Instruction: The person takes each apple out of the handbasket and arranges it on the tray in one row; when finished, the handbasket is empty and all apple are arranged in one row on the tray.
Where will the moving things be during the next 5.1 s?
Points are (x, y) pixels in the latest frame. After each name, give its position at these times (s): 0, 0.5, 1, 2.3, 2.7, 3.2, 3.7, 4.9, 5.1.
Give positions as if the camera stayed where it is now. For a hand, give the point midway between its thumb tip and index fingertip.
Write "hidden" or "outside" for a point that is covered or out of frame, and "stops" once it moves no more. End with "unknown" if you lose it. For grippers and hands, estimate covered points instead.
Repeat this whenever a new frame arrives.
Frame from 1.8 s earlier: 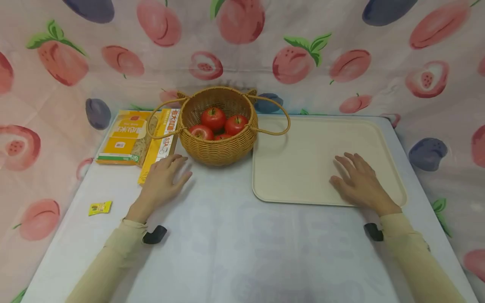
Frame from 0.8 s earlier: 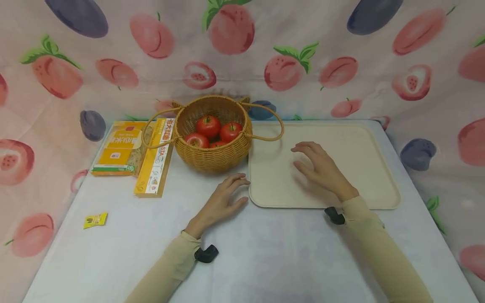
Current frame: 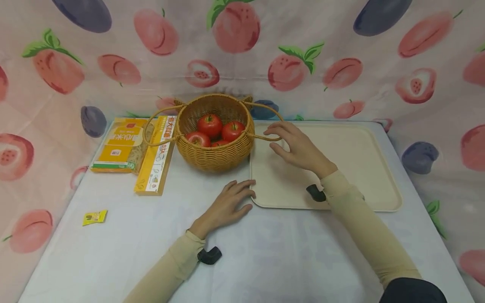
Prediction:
red apple: (220, 144) (220, 144) (220, 144) hidden hidden hidden (211, 141) (218, 128) (220, 127)
right hand: (269, 141) (246, 134) (231, 135) (209, 150) (208, 154) (211, 154) (209, 141) (210, 125) (213, 123)

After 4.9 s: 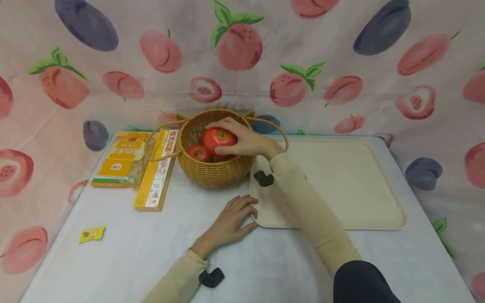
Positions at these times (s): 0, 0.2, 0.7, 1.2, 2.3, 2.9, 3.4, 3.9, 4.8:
red apple: (221, 142) (223, 141) (232, 137) (247, 132) (277, 138) (291, 144) (296, 152) (295, 165) (281, 182)
right hand: (212, 139) (216, 138) (229, 132) (245, 127) (275, 133) (290, 138) (296, 145) (295, 158) (276, 177)

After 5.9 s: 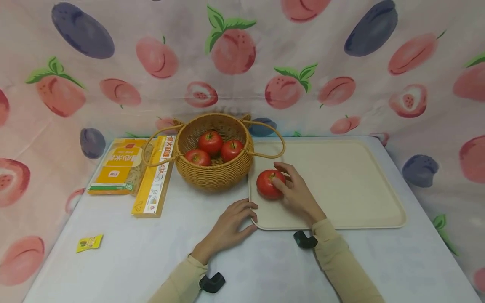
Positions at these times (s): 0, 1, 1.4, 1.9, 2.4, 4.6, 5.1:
right hand: (274, 171) (272, 149) (261, 145) (246, 145) (236, 143) unknown

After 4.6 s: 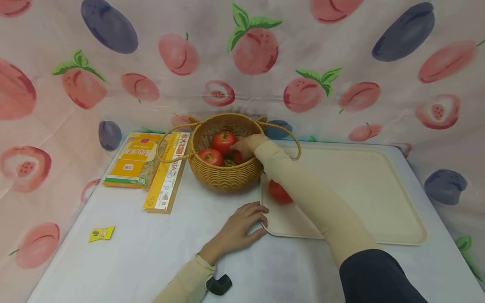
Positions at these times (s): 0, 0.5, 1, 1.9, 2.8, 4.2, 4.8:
red apple: hidden hidden (233, 149) (235, 145) (247, 141) (285, 161) (298, 169)

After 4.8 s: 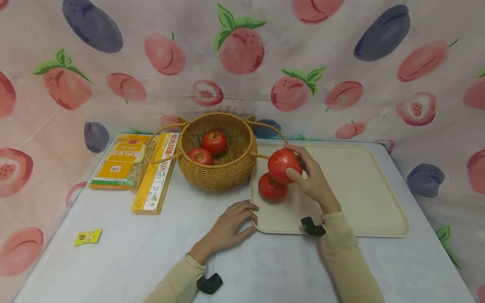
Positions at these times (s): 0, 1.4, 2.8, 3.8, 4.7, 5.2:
red apple: (285, 167) (304, 175) (303, 185) stops
right hand: (287, 158) (303, 167) (297, 179) (295, 167) (261, 161) (246, 155)

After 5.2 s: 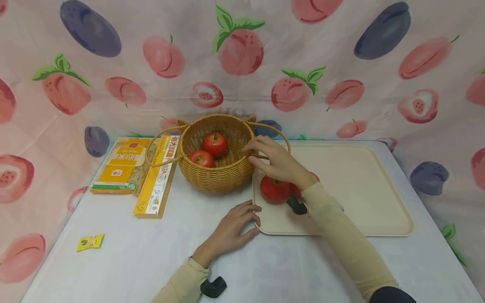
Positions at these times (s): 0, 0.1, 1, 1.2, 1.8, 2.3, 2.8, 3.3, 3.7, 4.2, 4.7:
red apple: (201, 159) (201, 159) (201, 159) (201, 159) (200, 159) (198, 158) (199, 162) (201, 163) (208, 160) (208, 155) (214, 147)
right hand: (247, 157) (244, 155) (213, 161) (208, 164) (199, 166) (195, 165) (194, 160) (197, 165) (202, 164) (202, 157) (209, 148)

